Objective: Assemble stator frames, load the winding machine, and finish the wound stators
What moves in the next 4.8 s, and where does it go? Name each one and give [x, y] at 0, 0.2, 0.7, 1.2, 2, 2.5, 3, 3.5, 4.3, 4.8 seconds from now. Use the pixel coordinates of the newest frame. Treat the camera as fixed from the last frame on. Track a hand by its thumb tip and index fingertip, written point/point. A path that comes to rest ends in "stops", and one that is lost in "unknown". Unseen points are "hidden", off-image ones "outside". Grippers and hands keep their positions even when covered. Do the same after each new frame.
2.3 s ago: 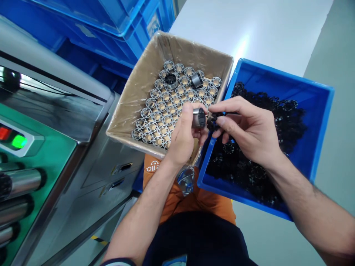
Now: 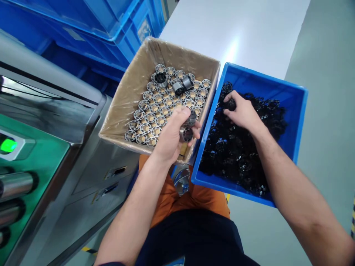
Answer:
steel stator core: [187, 133] [186, 133] [185, 130] [181, 124] [188, 125] [193, 128] [193, 128] [177, 126] [187, 125] [187, 127]
handful of black plastic frames: [230, 105] [238, 105] [222, 126] [223, 128] [213, 128] [216, 130] [219, 129] [220, 126] [214, 128] [214, 130]
left hand: [197, 107]/[193, 113] [196, 108]/[193, 117] [209, 128]/[198, 125] [194, 118]/[193, 122] [178, 111]/[199, 113] [185, 120]/[203, 117] [191, 125]/[201, 110] [187, 110]/[188, 121] [182, 114]/[196, 114] [193, 123]/[203, 118]
right hand: [224, 113]/[222, 105] [229, 112]/[227, 107] [211, 112]/[212, 121] [198, 137]/[202, 133] [193, 136]/[195, 125] [191, 140]/[197, 127] [190, 143]/[197, 127] [195, 136]/[208, 105] [191, 138]/[193, 118] [190, 140]/[191, 121]

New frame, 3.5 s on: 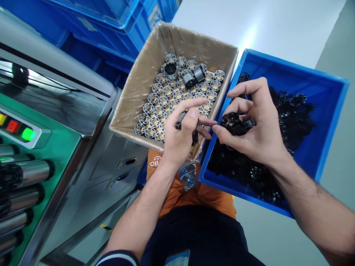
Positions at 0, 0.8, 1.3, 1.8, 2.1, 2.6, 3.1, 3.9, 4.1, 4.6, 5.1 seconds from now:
steel stator core: [187, 122] [198, 120] [197, 123] [186, 82] [180, 64] stops
steel stator core: hidden hidden hidden hidden [192, 99] [200, 125] [201, 123] [200, 123] [203, 123] [199, 114] [206, 122]
handful of black plastic frames: [236, 124] [229, 126] [230, 128] [248, 103] [254, 107] [235, 124] [236, 123] [234, 123] [234, 124] [243, 112] [233, 122]
left hand: [200, 103]/[199, 116] [193, 108]/[208, 108] [206, 119]/[216, 113] unknown
right hand: [206, 133]/[224, 98] [201, 135]/[205, 113] [201, 138]/[203, 117] [225, 106]/[229, 87] [230, 117]/[239, 103] [203, 139]/[203, 113] [202, 139]/[206, 115] [199, 137]/[204, 116] [201, 140]/[205, 114] [221, 116]/[220, 104] [214, 119]/[207, 109]

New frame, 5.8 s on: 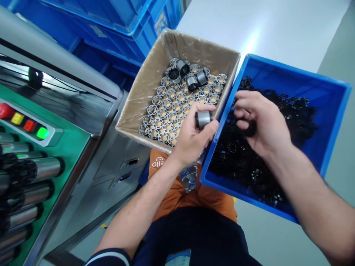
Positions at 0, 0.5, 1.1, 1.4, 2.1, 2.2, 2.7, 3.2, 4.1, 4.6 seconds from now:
steel stator core: [204, 120] [182, 60] stops
steel stator core: hidden hidden [183, 122] [191, 101] [197, 123] [195, 123] [198, 125] [198, 135] [199, 140] [195, 144]
steel stator core: hidden hidden [179, 136] [192, 120] [198, 140] [197, 139] [199, 142] [201, 136] [206, 124] [191, 129]
handful of black plastic frames: [248, 126] [246, 106] [227, 107] [231, 106] [206, 123] [204, 122] [206, 126] [231, 131] [212, 125] hidden
left hand: [220, 117]/[212, 109] [188, 101]/[185, 87] [183, 133]/[182, 126] [188, 97]/[197, 103] [195, 104]/[210, 109] [195, 105]/[211, 112] [196, 108]/[213, 113] [233, 142]/[215, 135] [204, 109]/[216, 115] [202, 133]/[198, 125]
right hand: [231, 102]/[234, 98] [235, 90]/[243, 98] [227, 116]/[225, 89] [224, 118]/[227, 91] [205, 138]/[206, 115] [205, 138]/[204, 117] [203, 138]/[204, 122] [231, 125]/[231, 116] [216, 120]/[211, 122] [252, 99]/[257, 85]

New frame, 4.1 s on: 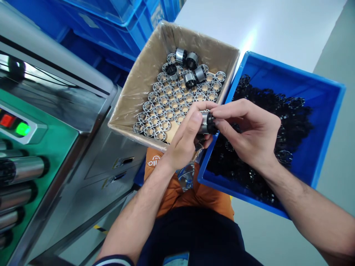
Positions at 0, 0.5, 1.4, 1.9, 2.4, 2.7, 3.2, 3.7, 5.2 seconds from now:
steel stator core: [200, 138] [195, 142] [189, 146] stops
steel stator core: [206, 122] [189, 127] hidden hidden hidden hidden hidden hidden hidden
steel stator core: hidden hidden [192, 119] [189, 121] [191, 127] [187, 125] [196, 124] [186, 124] [190, 122]
handful of black plastic frames: hidden hidden [248, 108] [253, 103] [229, 121] [228, 125] [225, 123] [232, 122] [227, 120]
left hand: [205, 105]/[216, 113] [201, 132]/[196, 123] [204, 91]/[201, 109] [215, 107]/[208, 121] [221, 124]/[203, 125] [216, 121]/[198, 124] [194, 108]/[205, 109] [179, 103]/[197, 116] [206, 121]/[207, 110]
right hand: [217, 118]/[212, 119] [251, 98]/[256, 84] [246, 116]/[246, 102] [230, 111]/[243, 105] [205, 148]/[217, 126] [203, 148]/[212, 125] [196, 138]/[209, 120] [201, 144]/[218, 129] [200, 125]/[209, 118]

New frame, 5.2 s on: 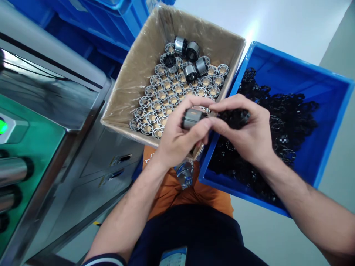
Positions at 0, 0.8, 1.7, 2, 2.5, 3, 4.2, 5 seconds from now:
steel stator core: [192, 119] [173, 131] stops
steel stator core: hidden [160, 126] [198, 118] [205, 121] [207, 124] [211, 127] [206, 121] [173, 130]
handful of black plastic frames: [233, 117] [240, 111] [243, 119] [242, 122] [242, 126] [243, 125] [245, 125] [248, 100]
left hand: [210, 118]/[210, 106] [158, 129]/[161, 126] [195, 97]/[209, 114] [200, 100]/[221, 100] [200, 103]/[222, 110] [212, 108]/[226, 111] [205, 101]/[216, 117] [191, 131]/[190, 113]
right hand: [203, 123]/[212, 115] [230, 107]/[231, 94] [216, 119]/[222, 112] [219, 117]/[217, 116] [221, 120]/[216, 121] [218, 120]/[216, 120] [204, 139]/[217, 122] [234, 96]/[236, 85]

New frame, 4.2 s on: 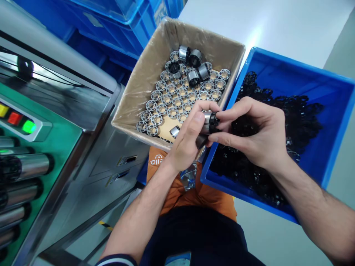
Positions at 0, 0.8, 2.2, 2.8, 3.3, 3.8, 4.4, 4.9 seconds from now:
steel stator core: [207, 123] [176, 131] [165, 135] stops
steel stator core: hidden hidden [201, 120] [202, 123] [208, 116] [204, 118] [209, 123] [195, 119]
handful of black plastic frames: [243, 126] [248, 102] [236, 125] [246, 115] [244, 124] [234, 127] [216, 124] hidden
left hand: [206, 104]/[216, 119] [194, 133]/[193, 115] [197, 102]/[211, 110] [193, 96]/[213, 116] [210, 97]/[216, 106] [201, 100]/[213, 114] [208, 106]/[220, 111] [211, 114]/[212, 106]
right hand: [205, 139]/[217, 123] [233, 99]/[236, 88] [208, 133]/[205, 114] [220, 116]/[220, 100] [217, 114]/[235, 108] [212, 123]/[227, 119] [219, 116]/[217, 118] [225, 115]/[210, 114]

